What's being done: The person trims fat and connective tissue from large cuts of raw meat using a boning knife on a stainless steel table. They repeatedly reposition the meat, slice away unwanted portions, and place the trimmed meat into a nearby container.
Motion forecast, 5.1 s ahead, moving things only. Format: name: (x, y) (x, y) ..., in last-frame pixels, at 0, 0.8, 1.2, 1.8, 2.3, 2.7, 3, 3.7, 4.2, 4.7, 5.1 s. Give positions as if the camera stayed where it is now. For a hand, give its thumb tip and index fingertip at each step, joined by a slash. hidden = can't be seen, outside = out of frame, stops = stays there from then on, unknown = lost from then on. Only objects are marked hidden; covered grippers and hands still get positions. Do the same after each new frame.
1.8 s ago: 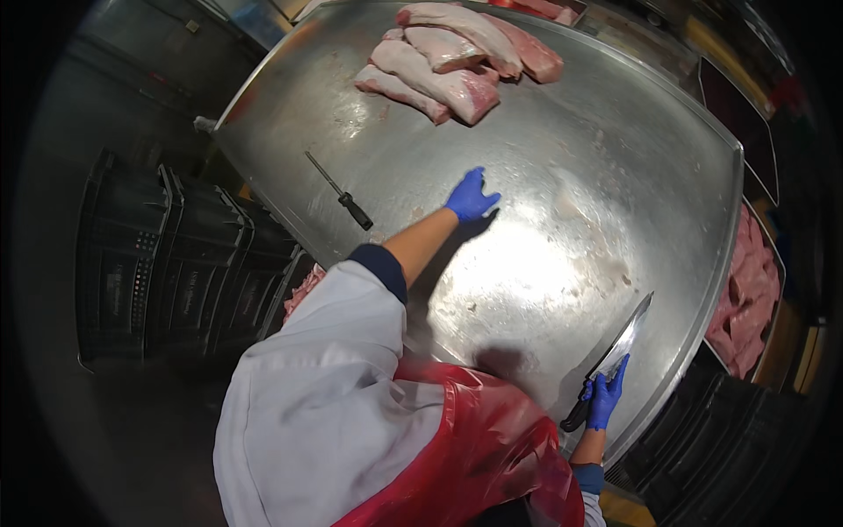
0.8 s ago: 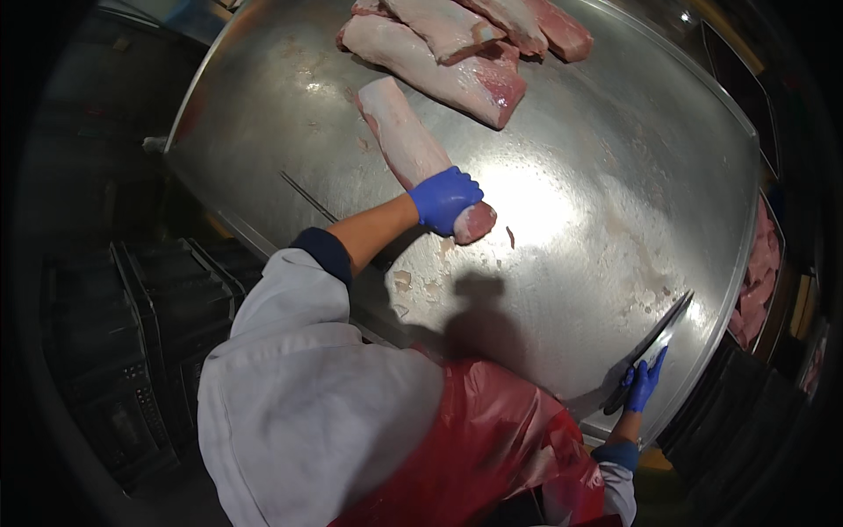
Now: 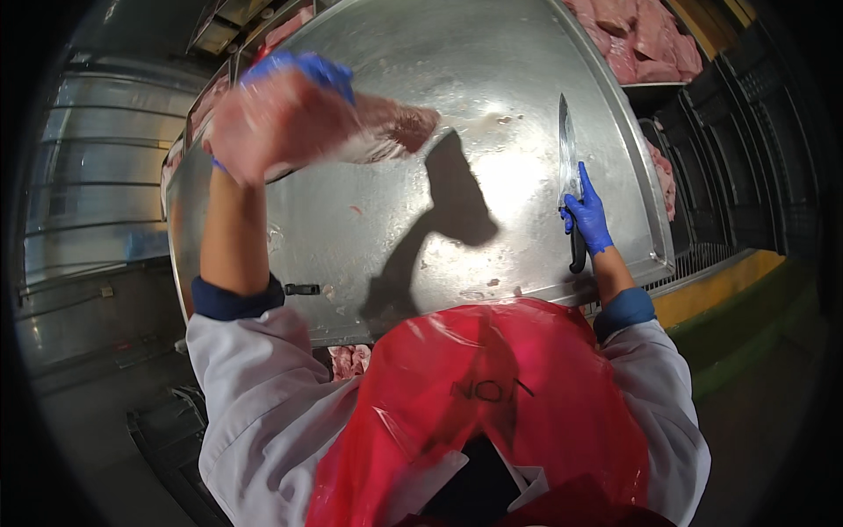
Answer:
large black-handled knife: (570, 182) (491, 100) (498, 98) (491, 109) (495, 122) (499, 162) (501, 186) (634, 305) (650, 242) (504, 130) (457, 133)
long pork loin: (329, 129) (473, 177) (472, 174) (471, 178) (473, 173) (473, 167) (470, 181) (460, 170) (471, 199) (459, 203) (463, 208)
left hand: (293, 109)/(309, 91) (471, 126)/(454, 99) (469, 124)/(456, 97) (471, 124)/(458, 97) (470, 112)/(456, 88) (471, 163)/(461, 132) (464, 157)/(450, 130) (471, 161)/(441, 137) (479, 161)/(436, 129) (419, 118)/(419, 130) (420, 119)/(418, 125)
right hand: (566, 200)/(582, 166) (490, 114)/(494, 82) (494, 103)/(496, 73) (492, 117)/(495, 84) (492, 128)/(491, 96) (502, 165)/(499, 126) (503, 191)/(500, 151) (633, 334)/(648, 287) (648, 263)/(658, 216) (507, 141)/(504, 100) (469, 137)/(442, 114)

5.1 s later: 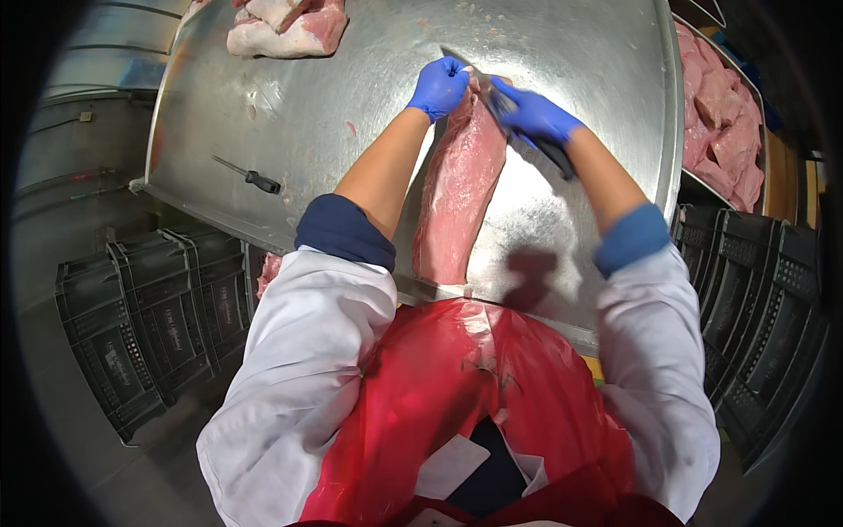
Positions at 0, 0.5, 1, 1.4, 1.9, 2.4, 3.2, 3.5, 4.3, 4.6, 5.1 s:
large black-handled knife: (501, 108) (526, 211) (451, 179) (483, 261) (475, 304) (487, 150) (514, 303) (510, 198) (474, 249) (471, 267) (467, 246)
long strip of fatty meat trim: hidden (417, 116) (364, 184) (355, 192) (347, 225) (240, 311) hidden hidden hidden hidden hidden
left hand: (470, 71)/(465, 76) (382, 64)/(389, 64) (415, 216)/(412, 213) (409, 217)/(407, 215) (363, 241)/(361, 239) (196, 306)/(199, 309) (348, 222)/(336, 205) (450, 170)/(441, 175) (419, 172)/(421, 179) (411, 169)/(415, 173) (393, 178)/(398, 175)
right hand: (510, 120)/(496, 80) (538, 227)/(505, 192) (455, 195)/(450, 150) (485, 261)/(462, 221) (485, 315)/(462, 268) (489, 165)/(480, 115) (520, 335)/(524, 273) (507, 224)/(523, 170) (470, 251)/(461, 210) (474, 270)/(457, 231) (468, 259)/(443, 218)

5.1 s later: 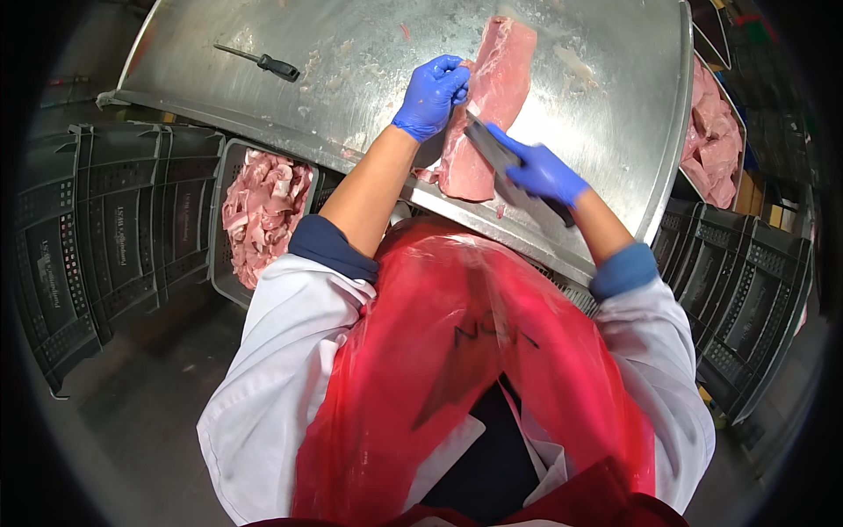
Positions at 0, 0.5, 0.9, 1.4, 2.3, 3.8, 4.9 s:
large black-handled knife: (511, 161) (466, 163) (521, 188) (490, 112) (442, 194) (614, 195) (582, 146)
long pork loin: (490, 108) (478, 95) (471, 97) (467, 101) (453, 80) (516, 91) (539, 95)
small meat trimming: hidden (433, 29) (209, 146) hidden hidden hidden hidden
short meat trimming: hidden hidden hidden (417, 108) (254, 116) hidden hidden
left hand: (468, 71)/(471, 72) (423, 13)/(429, 24) (204, 136)/(210, 143) (411, 149)/(418, 136) (245, 140)/(240, 128) (574, 116)/(573, 115) (591, 72)/(587, 74)
right hand: (512, 172)/(490, 130) (462, 160)/(442, 120) (538, 201)/(516, 156) (494, 129)/(494, 89) (450, 194)/(423, 153) (608, 202)/(632, 181) (581, 143)/(588, 108)

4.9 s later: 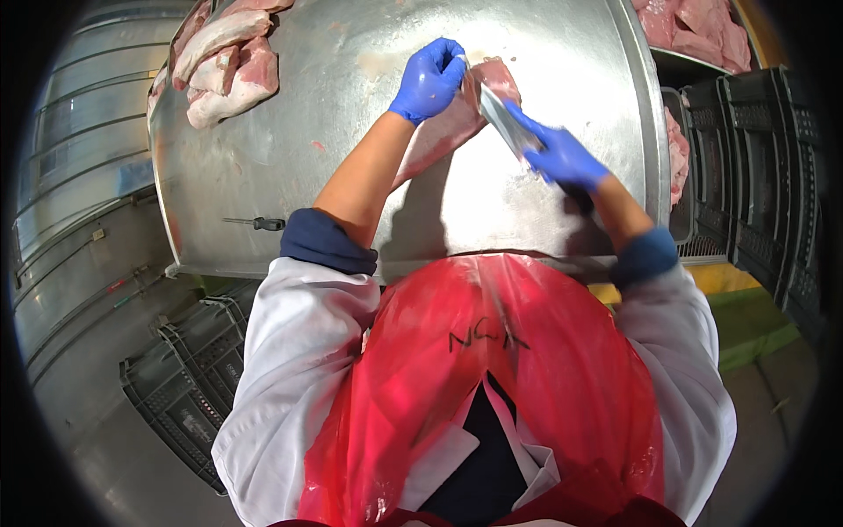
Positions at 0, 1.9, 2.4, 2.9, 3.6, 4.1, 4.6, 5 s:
large black-handled knife: (522, 140) (489, 202) (429, 130) (422, 154) (386, 189) (336, 249) (501, 82) (496, 153)
long pork loin: (441, 129) (431, 132) (427, 133) (406, 142) (367, 167) (389, 166) (400, 148) (410, 154)
thin strip of meat trim: (469, 84) (333, 110) hidden hidden hidden hidden hidden hidden
wide flap of fat trim: hidden hidden hidden hidden (322, 180) (413, 194) hidden hidden
left hand: (467, 62)/(467, 65) (291, 86)/(295, 84) (398, 168)/(381, 149) (401, 118)/(391, 115) (357, 116)/(335, 117) (595, 183)/(589, 146) (389, 155)/(374, 139) (405, 160)/(399, 141)
right hand: (517, 139)/(502, 93) (499, 213)/(479, 179) (435, 140)/(417, 97) (430, 187)/(429, 166) (375, 185)/(373, 159) (367, 266)/(333, 233) (510, 100)/(508, 51) (502, 172)/(503, 127)

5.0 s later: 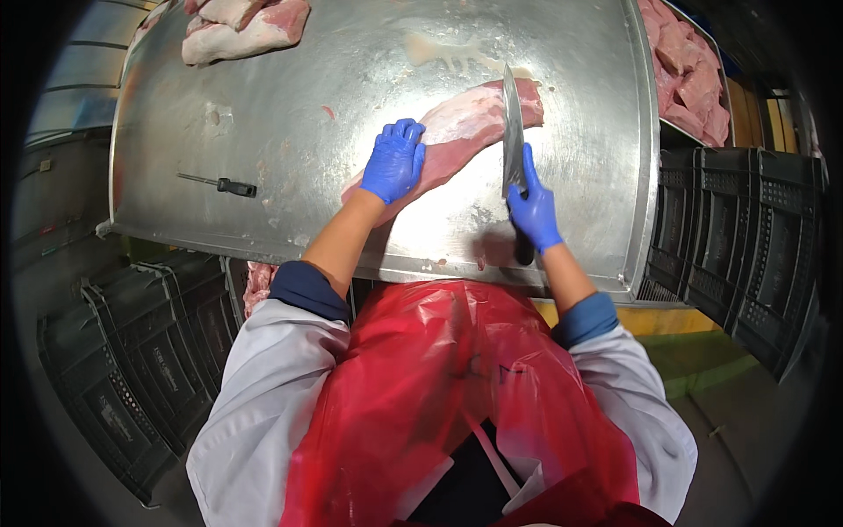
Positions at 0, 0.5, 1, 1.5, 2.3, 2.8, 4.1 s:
large black-handled knife: (514, 165) (505, 127) (483, 228) (499, 100) (445, 126) (436, 209) (491, 109)
long pork loin: (445, 140) (446, 138) (443, 130) (443, 131) (432, 134) (425, 139) (416, 131)
strip of fat trim: hidden hidden hidden hidden (429, 96) (405, 111) (670, 215)
left hand: (422, 148)/(421, 128) (430, 143)/(434, 127) (420, 124)/(416, 117) (461, 91)/(446, 94) (446, 72)/(450, 77) (402, 69)/(405, 76) (524, 133)/(523, 112)
right hand: (514, 184)/(528, 143) (498, 144)/(517, 106) (490, 253)/(498, 208) (493, 111)/(511, 75) (448, 138)/(450, 97) (443, 209)/(429, 161) (480, 120)/(486, 79)

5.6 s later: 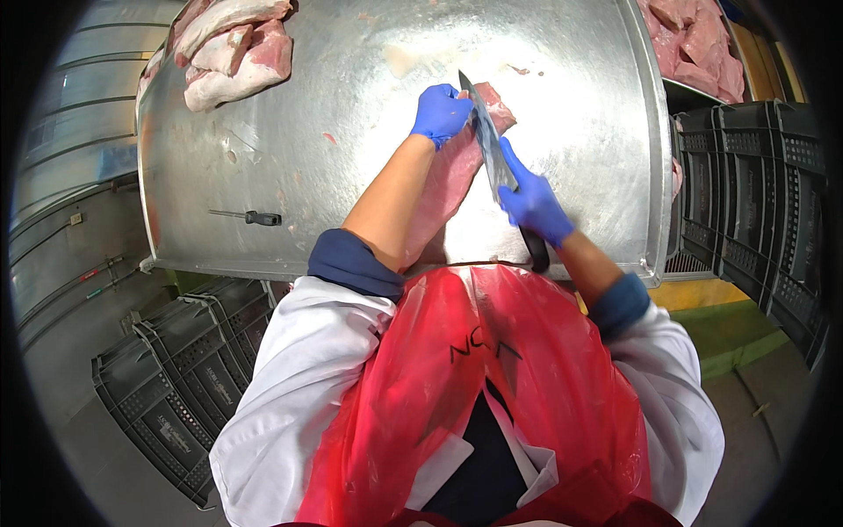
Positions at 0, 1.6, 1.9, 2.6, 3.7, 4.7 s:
large black-handled knife: (499, 171) (453, 169) (429, 212) (492, 121) (513, 179) (425, 195)
long pork loin: (450, 169) (440, 179) (422, 177) (417, 183) (438, 167) (394, 199)
strip of pink meat trim: hidden (424, 108) (359, 159) (290, 342) hidden hidden
left hand: (467, 94)/(459, 107) (421, 88)/(421, 103) (326, 127)/(328, 119) (273, 383)/(267, 385) (458, 103)/(448, 108) (365, 120)/(366, 118)
right hand: (503, 183)/(501, 136) (455, 182)/(449, 137) (432, 215)/(418, 180) (496, 132)/(491, 84) (515, 183)/(502, 138) (420, 199)/(405, 161)

